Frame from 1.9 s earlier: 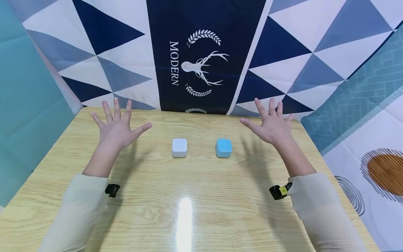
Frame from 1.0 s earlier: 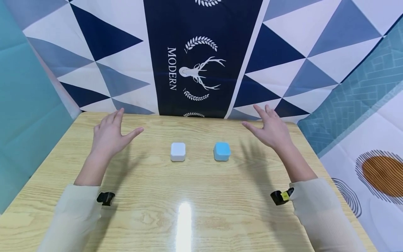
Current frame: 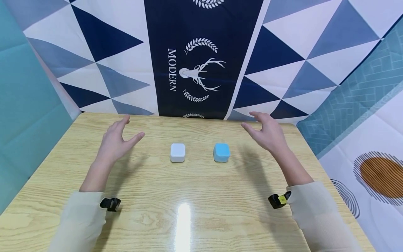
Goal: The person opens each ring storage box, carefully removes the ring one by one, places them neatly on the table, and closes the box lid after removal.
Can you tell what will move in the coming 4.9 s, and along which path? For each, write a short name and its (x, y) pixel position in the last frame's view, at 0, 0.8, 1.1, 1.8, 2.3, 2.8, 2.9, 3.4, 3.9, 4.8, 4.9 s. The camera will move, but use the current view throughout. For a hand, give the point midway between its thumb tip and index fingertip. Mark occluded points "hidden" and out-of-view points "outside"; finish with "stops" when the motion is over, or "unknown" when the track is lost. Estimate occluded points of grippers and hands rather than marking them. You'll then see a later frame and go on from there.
left hand: (142, 124) (151, 131) (153, 134) (157, 138) (159, 141) (161, 142) (162, 143) (165, 144) (167, 144) (174, 147) (174, 148)
right hand: (253, 118) (244, 124) (242, 126) (237, 130) (232, 132) (226, 134) (225, 133) (218, 136) (213, 138) (203, 144) (202, 145)

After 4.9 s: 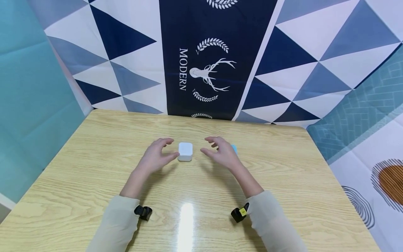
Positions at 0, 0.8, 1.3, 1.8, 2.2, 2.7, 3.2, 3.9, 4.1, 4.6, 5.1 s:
left hand: (182, 147) (185, 150) (186, 151) (186, 152) (186, 152) (187, 151) stops
right hand: (210, 144) (202, 148) (199, 149) (196, 149) (194, 150) (192, 149) stops

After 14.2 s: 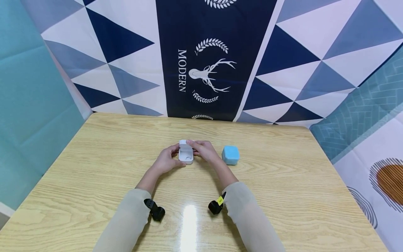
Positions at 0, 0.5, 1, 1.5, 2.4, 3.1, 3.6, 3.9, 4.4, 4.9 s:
right hand: (195, 142) (195, 142) (197, 141) (200, 145) (202, 149) (199, 151) (197, 153) (196, 154) stops

